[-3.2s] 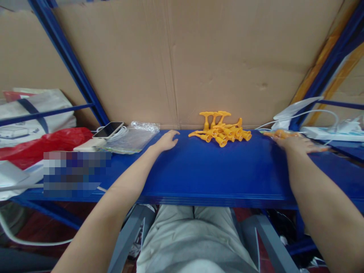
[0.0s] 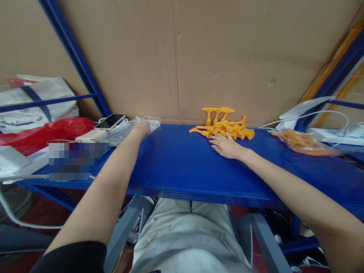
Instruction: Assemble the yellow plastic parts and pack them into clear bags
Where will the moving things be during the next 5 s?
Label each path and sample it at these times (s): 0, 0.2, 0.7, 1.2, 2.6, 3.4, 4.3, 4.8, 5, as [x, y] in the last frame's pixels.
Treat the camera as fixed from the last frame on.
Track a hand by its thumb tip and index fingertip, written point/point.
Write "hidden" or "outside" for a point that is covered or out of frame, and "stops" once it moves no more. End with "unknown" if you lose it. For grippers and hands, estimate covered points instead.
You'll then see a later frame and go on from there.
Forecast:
clear bag with colorful header: hidden [137, 129] [135, 104] [164, 137] [163, 136] [168, 136] [170, 136] [167, 136] [167, 136]
yellow T-shaped plastic part: hidden hidden hidden hidden hidden [206, 137] [209, 128] [202, 141] [202, 141]

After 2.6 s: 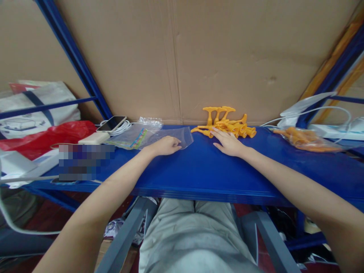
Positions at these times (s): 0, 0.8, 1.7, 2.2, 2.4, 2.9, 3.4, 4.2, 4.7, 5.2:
clear bag with colorful header: [165, 137] [170, 137] [172, 137] [169, 137] [169, 137] [170, 136] [181, 139] [179, 132] [183, 137] [179, 138]
yellow T-shaped plastic part: hidden [207, 137] [210, 128] [204, 141] [203, 141] [201, 137] [198, 131] [178, 132] [174, 137] [170, 139]
left hand: [180, 147]/[175, 152] [183, 148]/[175, 152] [183, 145]/[185, 147] [184, 145]/[193, 140] [184, 144]/[193, 140] [184, 142]/[188, 142] [190, 137]/[195, 136] [159, 127]/[157, 131] [170, 130]/[169, 136] [167, 133]/[167, 135]
right hand: [214, 143]/[208, 132] [214, 139]/[214, 135] [218, 131]/[216, 125] [211, 143]/[207, 138] [210, 144]/[207, 138] [207, 141]/[204, 134] [194, 139]/[192, 135] [186, 139]/[183, 134] [182, 142]/[179, 139] [191, 145]/[185, 141]

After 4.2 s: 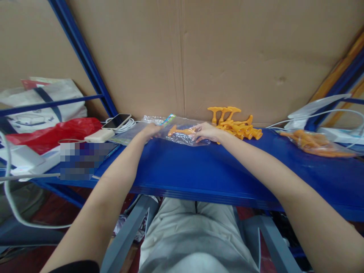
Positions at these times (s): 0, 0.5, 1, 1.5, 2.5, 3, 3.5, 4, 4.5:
clear bag with colorful header: [183, 131] [187, 137] [183, 137] [181, 135] [182, 136] [184, 137] [189, 138] stops
yellow T-shaped plastic part: [182, 131] [178, 136] [173, 138] [170, 137] [175, 138] [176, 138] [181, 140] stops
yellow T-shaped plastic part: hidden hidden hidden [212, 134] [216, 125] [207, 137] [205, 137] [209, 139] [214, 138]
left hand: [163, 126]/[161, 129] [174, 129]/[173, 135] [171, 132]/[171, 134] [161, 129]/[160, 130] [175, 132]/[176, 134] [175, 132]/[176, 133] [181, 134]/[182, 131] stops
right hand: [190, 139]/[187, 134] [186, 142]/[183, 138] [195, 145]/[189, 141] [216, 136]/[215, 137] [219, 127]/[218, 125] [210, 138]/[208, 136] [207, 137]/[206, 136] [215, 140]/[210, 138] [222, 138]/[217, 136]

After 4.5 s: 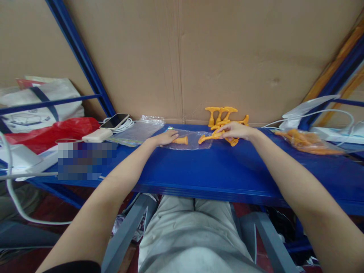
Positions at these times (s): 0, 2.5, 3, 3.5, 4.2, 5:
clear bag with colorful header: [187, 139] [195, 143] [198, 144] [197, 142] [196, 142] [189, 136]
yellow T-shaped plastic part: [178, 140] [185, 146] [188, 147] [187, 145] [186, 146] [177, 142]
yellow T-shaped plastic part: [211, 137] [193, 137] [194, 137] [192, 135] [192, 136] [183, 131]
left hand: [178, 135]/[178, 132] [182, 126]/[186, 130] [185, 126]/[189, 130] [186, 129]/[188, 130] [186, 132]/[187, 131] [176, 129]/[175, 127]
right hand: [218, 138]/[214, 136] [200, 139]/[197, 138] [199, 138]/[199, 138] [201, 138]/[202, 139] [195, 147]/[192, 147] [219, 136]/[217, 135]

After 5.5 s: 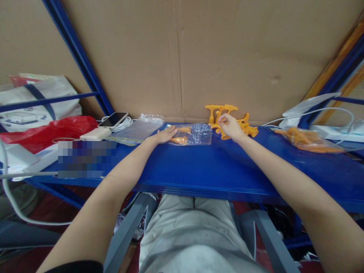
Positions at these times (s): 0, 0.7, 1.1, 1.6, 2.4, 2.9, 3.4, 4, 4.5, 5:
clear bag with colorful header: [189, 135] [188, 135] [188, 135] [188, 135] [188, 135] [190, 137] [194, 141] stops
yellow T-shaped plastic part: [177, 140] [177, 140] [177, 141] [177, 140] [178, 140] [180, 143] [181, 146] [182, 147] stops
yellow T-shaped plastic part: [183, 130] [183, 129] [183, 130] [183, 130] [183, 130] [185, 131] [188, 135] stops
yellow T-shaped plastic part: [219, 123] [215, 118] [210, 136] [213, 137] [210, 136] [205, 134] [208, 135] [205, 135] [196, 133] [195, 134]
right hand: [219, 123]/[214, 120] [221, 115]/[218, 114] [216, 136]/[214, 140] [221, 132]/[222, 134] [218, 137]/[217, 139] [213, 136]/[213, 136] [217, 137]/[216, 136] [212, 139]/[211, 138] [205, 137]/[205, 135] [201, 140]/[199, 138]

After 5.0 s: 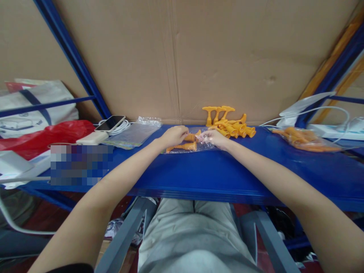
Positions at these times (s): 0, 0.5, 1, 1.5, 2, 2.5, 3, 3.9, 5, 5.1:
clear bag with colorful header: [192, 142] [184, 137] [188, 134] stops
yellow T-shaped plastic part: [183, 147] [177, 141] [183, 140] [183, 140] [184, 140] [183, 139] [181, 139] [177, 138] stops
yellow T-shaped plastic part: [193, 136] [186, 134] [191, 132] [191, 132] [192, 131] [191, 131] [188, 131] [183, 129] hidden hidden
yellow T-shaped plastic part: hidden hidden hidden hidden [231, 116] [211, 137] [212, 137] [194, 134] [191, 135] [190, 135]
left hand: [185, 135]/[187, 137] [183, 136]/[182, 137] [183, 130]/[183, 132] [183, 130]/[183, 132] [183, 130]/[183, 132] [183, 130]/[184, 132] [177, 126]/[177, 128] [170, 128]/[169, 132] [176, 126]/[175, 128] [183, 126]/[183, 128]
right hand: [199, 141]/[197, 140] [192, 142]/[185, 139] [220, 124]/[214, 126] [218, 135]/[219, 131] [226, 117]/[228, 110] [210, 137]/[208, 133] [219, 139]/[216, 139] [200, 136]/[198, 137] [192, 137]/[194, 140] [191, 135]/[191, 137]

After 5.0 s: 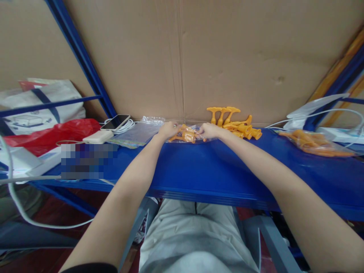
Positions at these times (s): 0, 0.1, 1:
left hand: [180, 126]/[179, 128] [186, 127]/[186, 128] [191, 127]/[192, 127]

